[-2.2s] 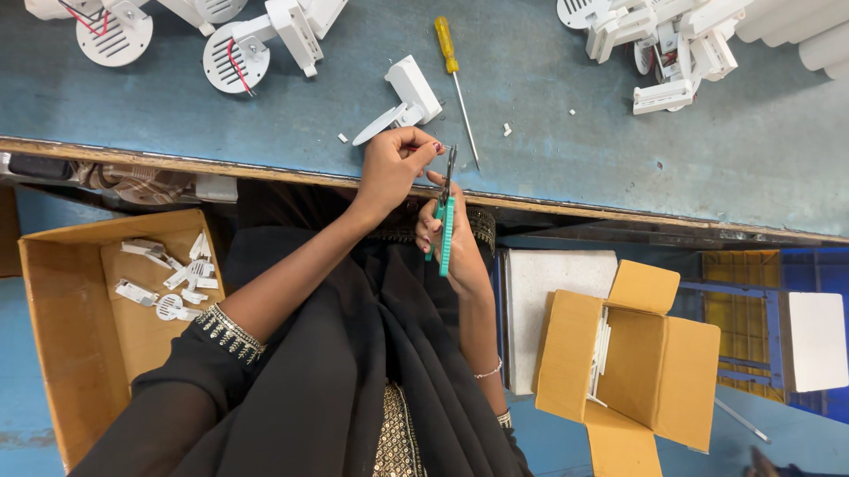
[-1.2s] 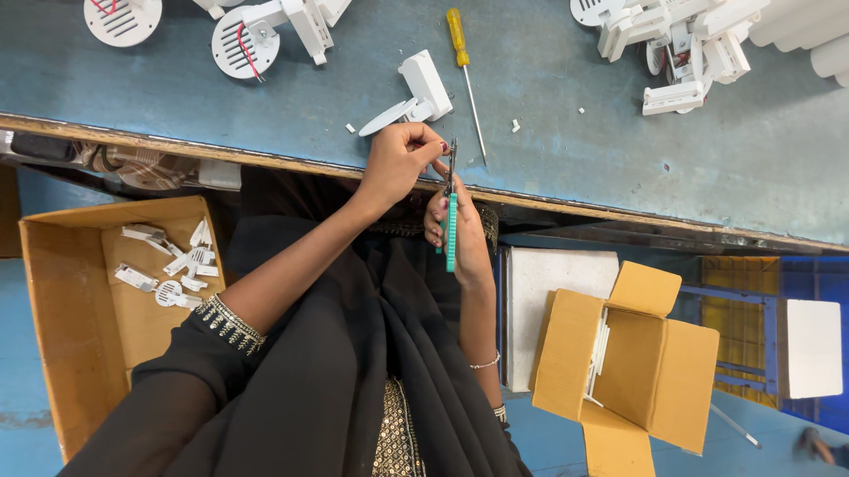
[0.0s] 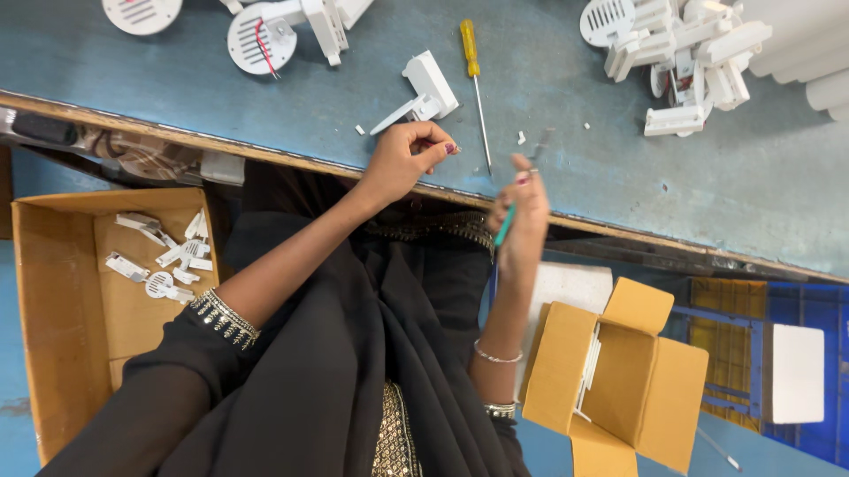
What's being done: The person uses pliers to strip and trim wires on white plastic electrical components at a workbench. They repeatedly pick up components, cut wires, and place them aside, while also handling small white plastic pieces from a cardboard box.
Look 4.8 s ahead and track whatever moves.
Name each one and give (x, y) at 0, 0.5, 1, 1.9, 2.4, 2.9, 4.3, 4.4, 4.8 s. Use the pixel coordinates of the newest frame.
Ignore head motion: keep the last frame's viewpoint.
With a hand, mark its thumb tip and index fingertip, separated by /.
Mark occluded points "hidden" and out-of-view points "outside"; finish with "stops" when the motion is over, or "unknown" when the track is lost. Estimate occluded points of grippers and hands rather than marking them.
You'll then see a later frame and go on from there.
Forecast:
green-handled wire stripping pliers: (520, 192) (578, 152) (579, 150) (602, 156) (598, 160) (599, 155) (568, 185) (553, 185) (518, 181)
white wired fixture with slotted disc: (422, 98) (390, 60) (360, 17) (379, 56) stops
white wired fixture with slotted disc: hidden hidden hidden outside outside (418, 128) (400, 118) (400, 113) (408, 126)
left hand: (451, 150)/(451, 153) (424, 116)/(415, 111) (317, 7)/(313, 8) outside outside (372, 137)/(412, 120) (420, 142)/(427, 142) (419, 141)/(425, 138) (449, 137)/(450, 131)
right hand: (520, 180)/(515, 161) (569, 140)/(580, 138) (569, 138)/(581, 136) (594, 146)/(601, 143) (593, 148)/(601, 145) (593, 146)/(602, 142) (569, 174)/(560, 164) (577, 179)/(536, 168) (495, 203)/(515, 170)

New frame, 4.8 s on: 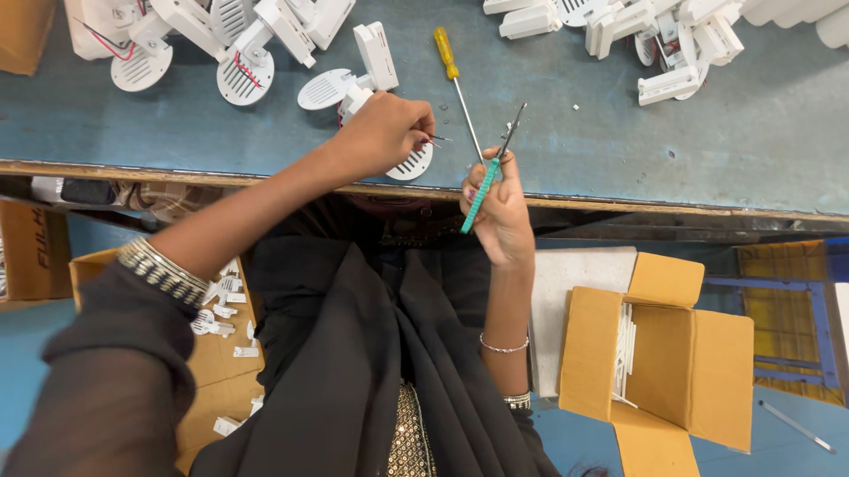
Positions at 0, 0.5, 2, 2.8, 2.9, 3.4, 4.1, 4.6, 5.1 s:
green-handled wire stripping pliers: (494, 167) (472, 180) (498, 179) (502, 183) (504, 184) (502, 186) (463, 245) stops
white wired fixture with slotted disc: (383, 135) (393, 146) (424, 160) (425, 170) (425, 171) (424, 177) (419, 191) stops
left hand: (423, 138)/(424, 133) (426, 146)/(427, 142) (439, 158)/(437, 149) (445, 157)/(446, 156) (444, 160)/(448, 160) (448, 168)/(443, 170) (439, 186)/(442, 183) (439, 185)/(439, 187) (438, 187)/(438, 189)
right hand: (474, 191)/(489, 157) (444, 155)/(440, 156) (468, 152)/(465, 158) (468, 156)/(464, 160) (468, 157)/(464, 162) (465, 162)/(463, 169) (443, 261)/(459, 197) (447, 261)/(455, 198) (446, 247)/(451, 194)

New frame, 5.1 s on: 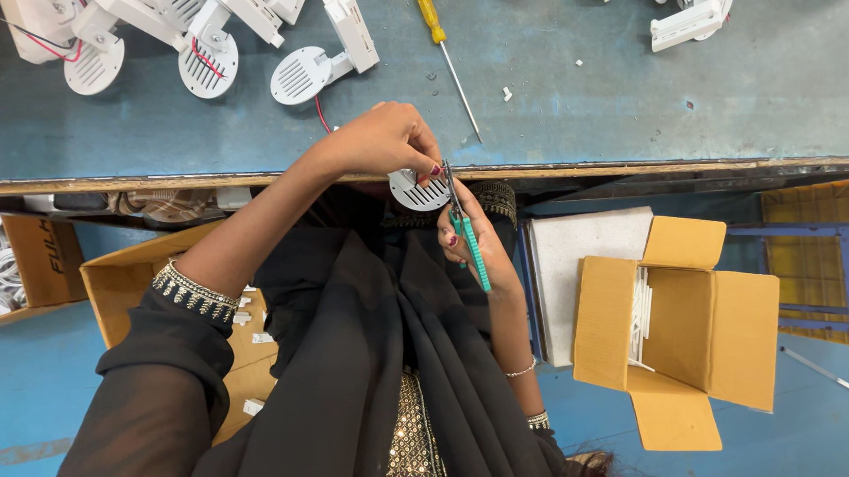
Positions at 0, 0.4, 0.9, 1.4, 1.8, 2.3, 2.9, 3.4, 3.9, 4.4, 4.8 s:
green-handled wire stripping pliers: (463, 224) (466, 223) (469, 220) (466, 222) (463, 224) (521, 176) (553, 107) stops
white wired fixture with slotted disc: (410, 179) (408, 179) (409, 179) (409, 180) (409, 180) (414, 158) (439, 132) (432, 122) (342, 92) (358, 102) (400, 99)
left hand: (431, 172)/(432, 173) (428, 172)/(433, 168) (427, 174)/(433, 170) (431, 176)/(432, 172) (429, 176)/(432, 173) (434, 139)/(437, 139) (425, 138)/(425, 142) (396, 145)/(421, 139) (301, 113)/(311, 119) (310, 132)/(320, 135) (357, 147)/(382, 140)
right hand: (444, 237)/(448, 176) (444, 233)/(447, 174) (458, 219)/(447, 174) (474, 228)/(455, 181) (468, 228)/(456, 198) (521, 165)/(522, 153) (573, 190)/(590, 174) (640, 321)/(642, 322) (624, 319)/(624, 323) (632, 311)/(634, 317) (650, 296)/(649, 290)

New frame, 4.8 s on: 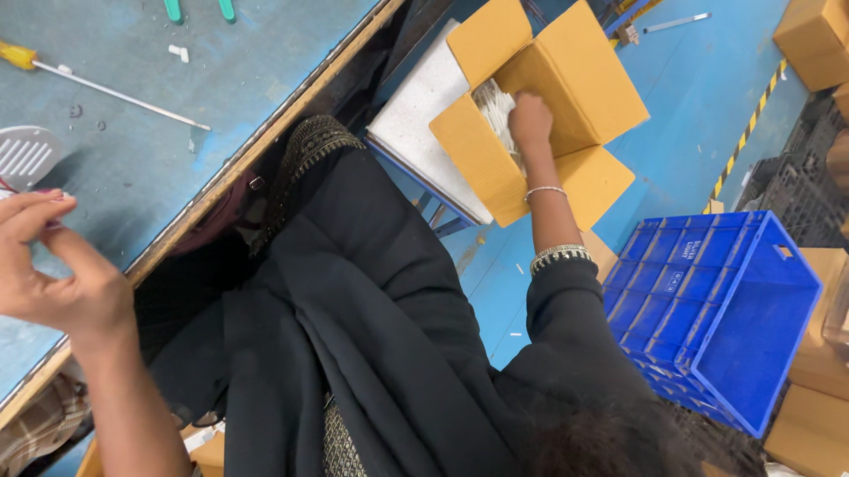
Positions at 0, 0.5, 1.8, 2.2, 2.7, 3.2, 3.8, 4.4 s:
white wired fixture with slotted disc: (21, 164) (21, 170) (37, 167) (18, 178) outside hidden hidden hidden
bunch of thin white plastic sleeves: hidden hidden (520, 105) (510, 102) (343, 224) (302, 332) (303, 335) (239, 298)
left hand: (55, 250)/(70, 221) (43, 235)/(58, 216) (41, 232)/(60, 213) (35, 235)/(47, 214) (286, 256)/(285, 223) (283, 314)/(296, 284) (273, 332)/(286, 287) (231, 295)/(268, 289)
right hand: (519, 108)/(515, 104) (500, 119)/(499, 104) (517, 113)/(520, 106) (509, 110)/(518, 105) (352, 230)/(331, 225) (305, 347)/(292, 342) (312, 345)/(308, 345) (268, 311)/(259, 325)

